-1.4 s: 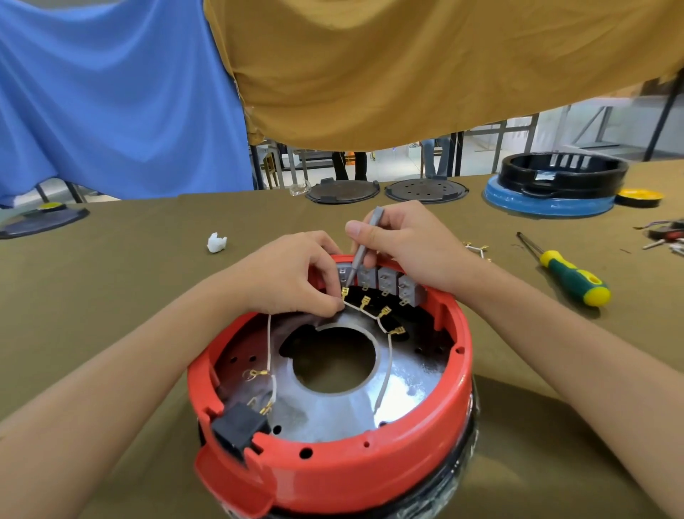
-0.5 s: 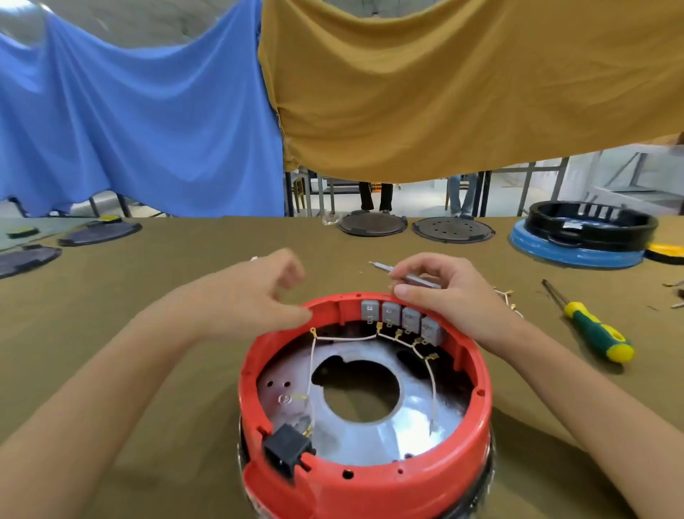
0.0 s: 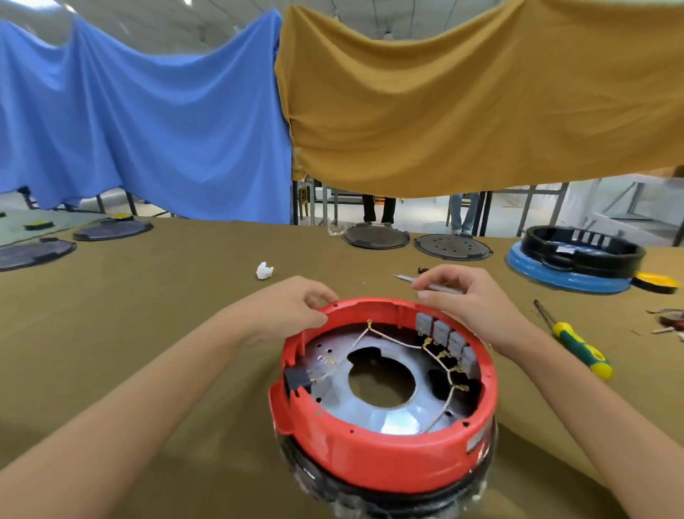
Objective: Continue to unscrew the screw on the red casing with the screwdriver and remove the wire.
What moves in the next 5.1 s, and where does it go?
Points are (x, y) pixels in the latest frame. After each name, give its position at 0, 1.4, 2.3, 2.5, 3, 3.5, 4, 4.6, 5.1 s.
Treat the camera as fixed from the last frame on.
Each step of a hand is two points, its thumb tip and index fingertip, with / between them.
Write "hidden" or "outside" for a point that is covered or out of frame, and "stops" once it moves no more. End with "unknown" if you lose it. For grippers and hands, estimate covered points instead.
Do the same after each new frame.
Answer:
round red casing with switches: (384, 398) (397, 409) (379, 415) stops
small gray screwdriver: (430, 285) (464, 287) (433, 298) (428, 299) (437, 299) (427, 300) (427, 302) (431, 301) (435, 301)
white wire with brass terminals: (421, 347) (421, 347) (360, 452) (361, 451) (363, 450) (362, 449) (363, 449) (363, 449) (426, 406)
left hand: (323, 317)/(344, 307) (354, 313)/(380, 312) (419, 332)/(406, 339) (422, 332)/(408, 338) (422, 337)/(400, 342) (420, 337)/(405, 340) (421, 336)/(400, 336) (418, 343)/(396, 341) (408, 345)/(403, 348)
right hand: (418, 293)/(414, 288) (448, 287)/(445, 286) (414, 287)/(425, 305) (408, 294)/(422, 311) (421, 292)/(426, 306) (409, 302)/(416, 314) (408, 300)/(417, 313) (413, 297)/(419, 311) (423, 287)/(423, 306)

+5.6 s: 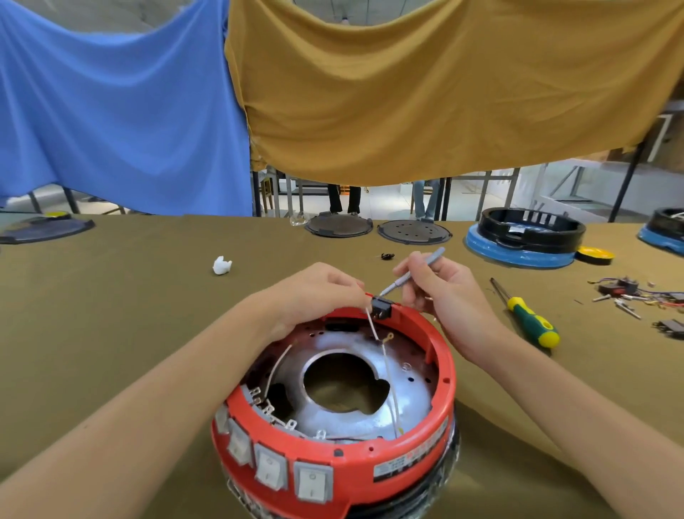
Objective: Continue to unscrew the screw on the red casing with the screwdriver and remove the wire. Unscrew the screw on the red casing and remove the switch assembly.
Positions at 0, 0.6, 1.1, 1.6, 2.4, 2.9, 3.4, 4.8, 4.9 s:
round red casing with switches: (335, 405) (335, 405) (335, 405) (335, 405) (335, 405) (338, 384) (359, 372) (347, 327) (348, 321)
small gray screwdriver: (411, 272) (417, 265) (462, 223) (467, 231) (475, 244) (504, 259) (454, 295) (446, 336) (446, 336)
white wire with brass terminals: (389, 391) (349, 378) (387, 312) (376, 260) (413, 225) (459, 269) (481, 280) (477, 286) (477, 286)
left hand: (371, 308)/(370, 317) (321, 228)/(330, 234) (337, 272)/(308, 248) (315, 254)/(291, 235) (358, 286)/(350, 274) (317, 299)/(328, 303) (314, 300)/(329, 275) (272, 294)/(283, 252) (273, 290)/(281, 252)
right hand: (409, 253)/(395, 277) (377, 280)/(385, 268) (421, 222)/(428, 217) (428, 208)/(430, 214) (427, 257)/(455, 235) (480, 265)/(496, 253) (437, 301)/(445, 295) (442, 269)/(425, 281) (444, 260)/(416, 267)

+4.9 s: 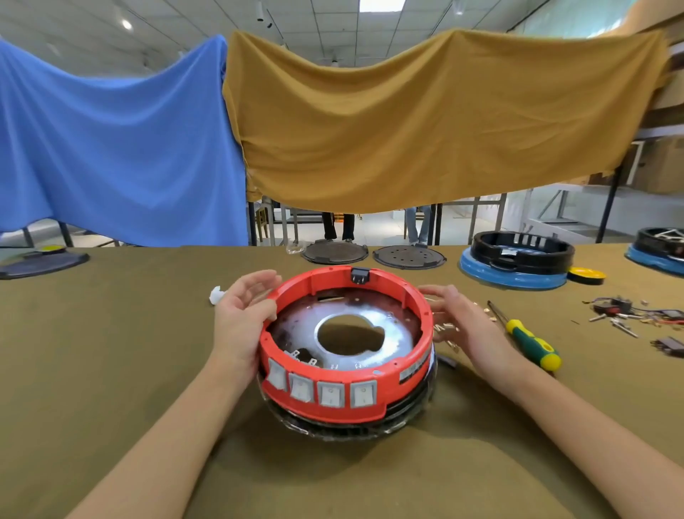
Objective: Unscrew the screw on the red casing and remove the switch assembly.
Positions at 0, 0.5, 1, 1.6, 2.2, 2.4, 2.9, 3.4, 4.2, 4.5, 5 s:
round red casing with switches: (347, 349) (356, 343) (350, 386) (358, 405) (353, 410) (351, 412) (339, 420) (338, 426) (332, 440) stops
small gray screwdriver: (446, 361) (446, 361) hidden hidden hidden hidden (425, 322) (408, 286) (391, 323) (399, 332) (392, 328)
black power socket: (360, 275) (360, 275) (360, 275) (359, 316) (360, 314) (361, 316) (365, 321) (368, 324) (379, 336) stops
left hand: (271, 319)/(279, 281) (280, 315)/(296, 277) (278, 336)/(306, 305) (293, 333)/(317, 322) (297, 343)/(320, 330) (329, 317)/(331, 300) (372, 336)/(372, 320) (374, 339)/(370, 318) (379, 351)/(379, 328) stops
right hand: (440, 284)/(413, 292) (426, 308)/(420, 267) (406, 309)/(396, 299) (359, 328)/(354, 317) (347, 324)/(353, 309) (407, 283)/(401, 282) (434, 326)/(445, 335) (410, 269)/(403, 283) (381, 309)/(387, 329) (375, 326)/(370, 334) (381, 317)/(380, 331)

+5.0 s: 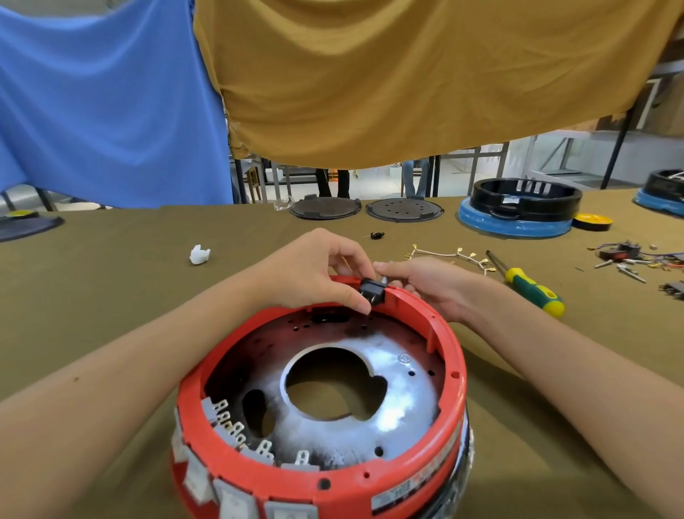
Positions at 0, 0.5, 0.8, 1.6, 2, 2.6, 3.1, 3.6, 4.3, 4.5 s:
round red casing with switches: (322, 402) (325, 406) (328, 408) stops
small gray screwdriver: (384, 280) (397, 261) (398, 262) (403, 263) (405, 264) (400, 261) (395, 259) hidden hidden hidden
right hand: (372, 269)/(372, 284) (384, 248)/(390, 268) (371, 277)/(378, 287) (377, 282)/(385, 294) (393, 256)/(397, 272) (369, 271)/(367, 285) (379, 254)/(381, 273) (360, 282)/(362, 284) (368, 290)/(374, 295) (364, 280)/(367, 290)

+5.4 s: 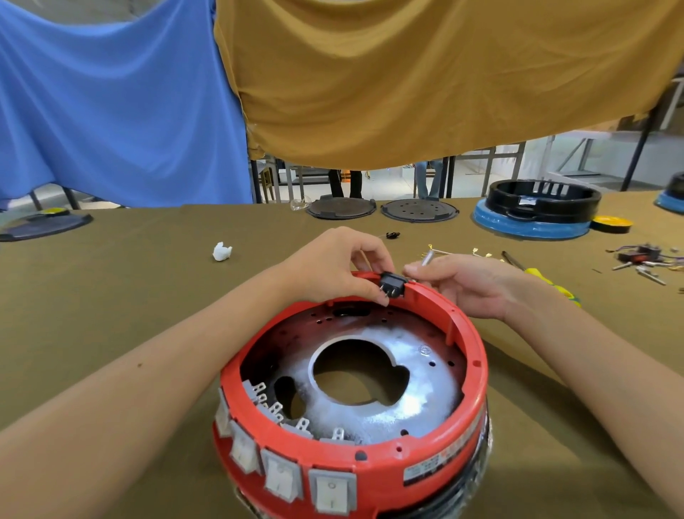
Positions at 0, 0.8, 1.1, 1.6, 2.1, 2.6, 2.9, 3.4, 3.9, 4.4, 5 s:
round red casing with switches: (353, 393) (351, 392) (351, 393) (349, 391) (350, 385) (368, 381) (363, 379) (357, 377) (371, 345) stops
small gray screwdriver: (426, 259) hidden hidden hidden (444, 282) (444, 282) (444, 282) (444, 282) (444, 282) hidden hidden
black power socket: (392, 285) (392, 281) (392, 281) (393, 278) (392, 278) (379, 267) (406, 234) (396, 239) (428, 198) (456, 247) (468, 266)
left hand: (391, 300)/(391, 274) (398, 295)/(400, 277) (398, 296)/(403, 275) (398, 294)/(403, 275) (377, 290)/(387, 254) (360, 279)/(362, 277) (363, 278)/(363, 278) (336, 300)/(332, 287) (322, 272)/(324, 285) (314, 274)/(336, 258) (316, 274)/(333, 252)
right hand: (402, 275)/(396, 279) (413, 300)/(437, 305) (394, 267)/(398, 288) (387, 282)/(396, 304) (402, 231)/(392, 241) (365, 268)/(384, 264) (388, 229)/(392, 239) (390, 223)/(385, 231) (429, 179)/(406, 204) (438, 268)/(449, 244) (464, 212)/(451, 213)

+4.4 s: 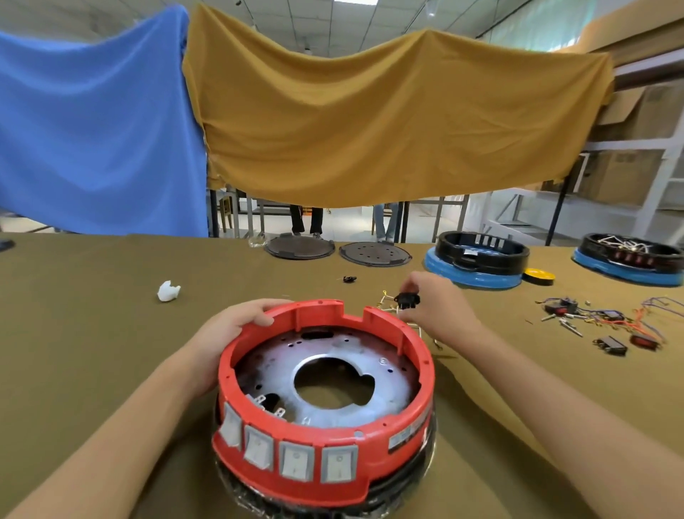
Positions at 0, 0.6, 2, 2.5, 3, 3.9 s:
round red casing with switches: (325, 402) (326, 400) (338, 352) stops
black power socket: (407, 300) (419, 318) stops
left hand: (268, 324)/(292, 305) (270, 324)/(289, 300) (317, 390)/(313, 350) (307, 380)/(310, 348) (328, 384)/(325, 347) (346, 369)/(351, 354)
right hand: (392, 318)/(402, 294) (415, 267)/(403, 268) (346, 379)/(364, 350) (348, 380)/(369, 357) (347, 379)/(372, 354) (354, 378)/(378, 360)

